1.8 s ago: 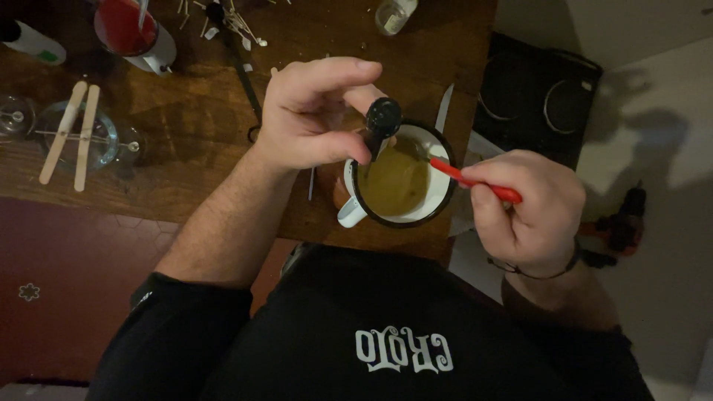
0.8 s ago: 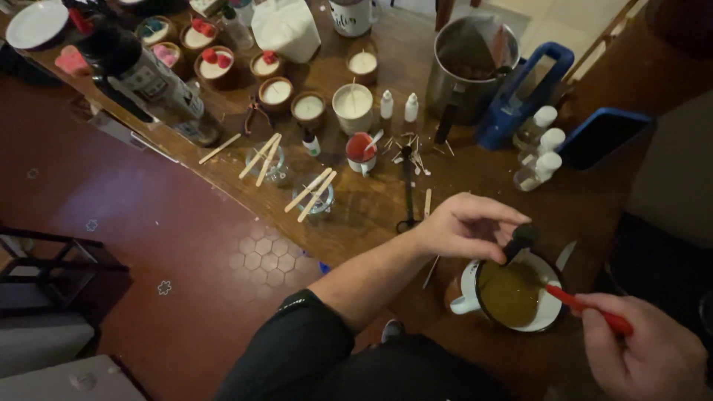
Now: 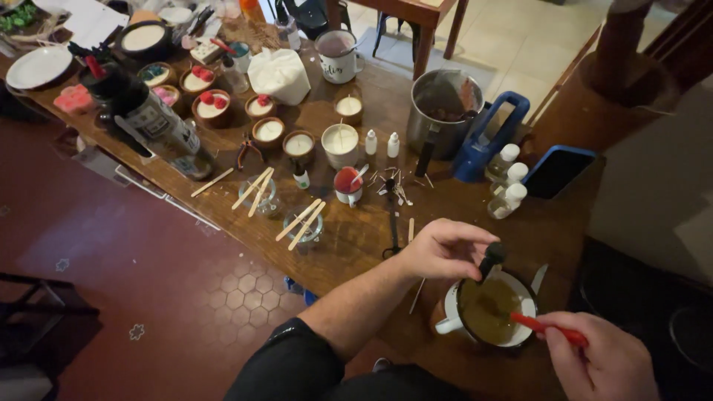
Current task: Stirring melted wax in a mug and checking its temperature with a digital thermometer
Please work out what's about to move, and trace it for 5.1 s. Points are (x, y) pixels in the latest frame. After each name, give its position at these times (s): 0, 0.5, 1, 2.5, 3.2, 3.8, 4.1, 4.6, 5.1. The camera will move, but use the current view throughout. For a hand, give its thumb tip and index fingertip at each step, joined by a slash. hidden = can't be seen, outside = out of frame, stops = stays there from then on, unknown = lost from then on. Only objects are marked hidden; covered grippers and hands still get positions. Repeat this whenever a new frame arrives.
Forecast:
red-handled spoon: (526, 321) (522, 331) (531, 320) (514, 339) (526, 327) (527, 323) (529, 322) (521, 332) (529, 320)
right hand: (551, 329)/(537, 317) (547, 339)/(534, 328) (554, 331)/(540, 318) (539, 346)/(524, 337) (551, 336)/(534, 327) (550, 334)/(535, 324) (552, 333)/(539, 324) (546, 339)/(528, 330) (548, 331)/(536, 319)

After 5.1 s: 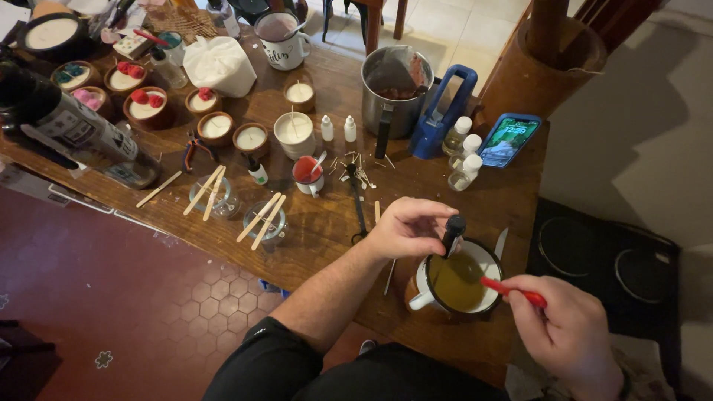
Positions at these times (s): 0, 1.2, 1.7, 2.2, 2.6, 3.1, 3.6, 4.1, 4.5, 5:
red-handled spoon: (496, 285) (488, 299) (493, 284) (490, 303) (487, 301) (490, 265) (500, 281) (482, 289) (482, 273) (496, 275)
right hand: (513, 293)/(502, 283) (511, 304)/(496, 299) (516, 289)/(503, 282) (515, 302)/(500, 298) (508, 297)/(500, 296) (508, 264)/(498, 264) (513, 272)/(513, 280) (494, 278)/(494, 276) (505, 278)/(496, 268) (516, 267)/(511, 263)

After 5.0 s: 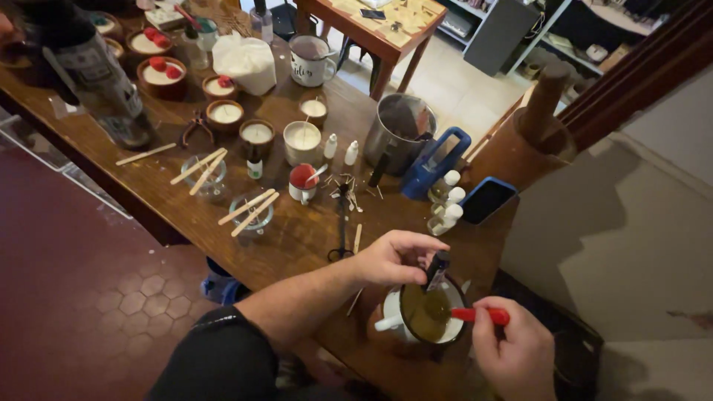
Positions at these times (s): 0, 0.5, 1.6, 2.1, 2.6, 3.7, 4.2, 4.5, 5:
red-handled spoon: (463, 314) (456, 326) (454, 303) (461, 300) (467, 301) (464, 301) (466, 303) (454, 320) (445, 316)
right hand: (483, 310)/(478, 306) (475, 311)/(467, 314) (470, 309)/(462, 303) (477, 305)/(472, 301) (478, 304)/(471, 300) (478, 305)/(473, 300) (479, 303)/(474, 301) (469, 317)/(465, 316) (463, 316)/(458, 311)

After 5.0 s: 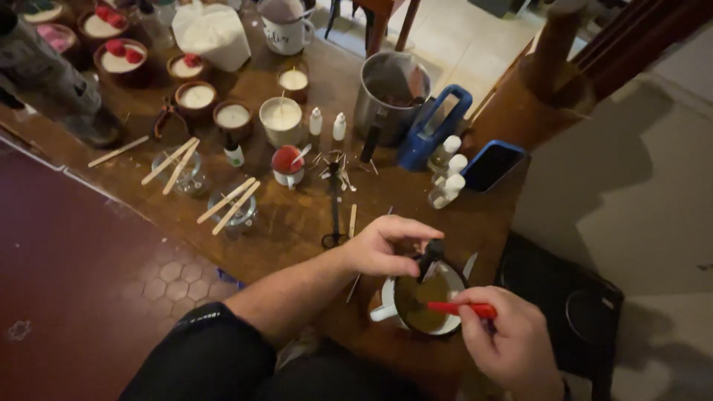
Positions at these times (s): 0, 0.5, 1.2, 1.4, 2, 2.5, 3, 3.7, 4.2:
red-handled spoon: (443, 307) (442, 305) (456, 312) (459, 295) (453, 294) (457, 294) (463, 295) (449, 297) (454, 292)
right hand: (464, 307)/(458, 301) (465, 307)/(456, 302) (478, 309)/(469, 309) (475, 298)/(467, 291) (470, 299)/(460, 291) (476, 296)/(466, 294) (478, 297)/(471, 293) (466, 302)/(456, 292) (468, 298)/(459, 290)

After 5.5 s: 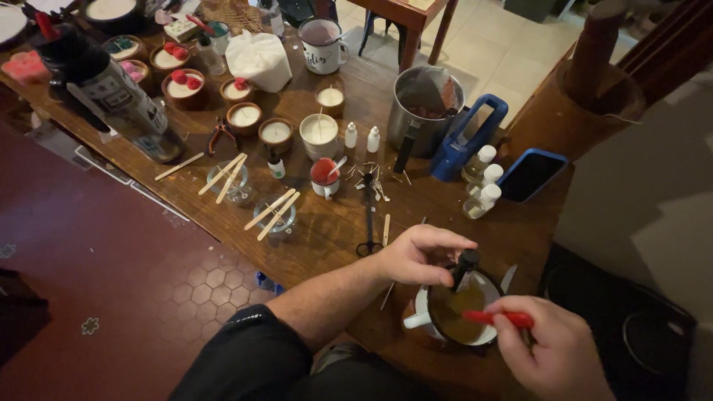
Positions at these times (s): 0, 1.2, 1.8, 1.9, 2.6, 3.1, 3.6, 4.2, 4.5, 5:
red-handled spoon: (478, 316) (485, 321) (493, 323) (501, 313) (494, 299) (499, 309) (494, 317) (497, 315) (475, 306) (481, 307)
right hand: (500, 318)/(491, 311) (503, 317)/(494, 312) (511, 318)/(506, 312) (519, 310)/(513, 304) (514, 301)/(507, 292) (513, 305)/(507, 303) (512, 317)/(506, 311) (518, 313)/(509, 310) (495, 310)/(485, 305) (504, 309)/(493, 302)

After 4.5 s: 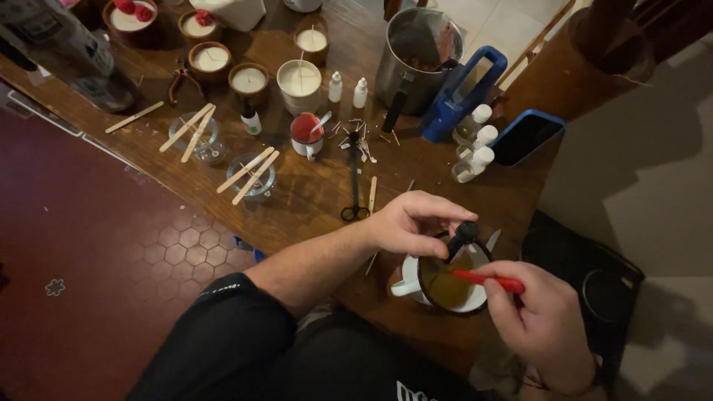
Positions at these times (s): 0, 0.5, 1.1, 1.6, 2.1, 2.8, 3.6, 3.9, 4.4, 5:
red-handled spoon: (469, 276) (474, 276) (469, 278) (469, 276) (477, 273) (466, 286) (489, 288) (481, 268) (491, 283) (482, 292)
right hand: (490, 280)/(479, 275) (498, 279)/(487, 272) (492, 283)/(482, 276) (490, 280)/(479, 273) (490, 276)/(479, 266) (490, 288)/(475, 282) (510, 284)/(503, 282) (500, 271)/(492, 262) (511, 278)/(504, 278) (503, 287)/(497, 286)

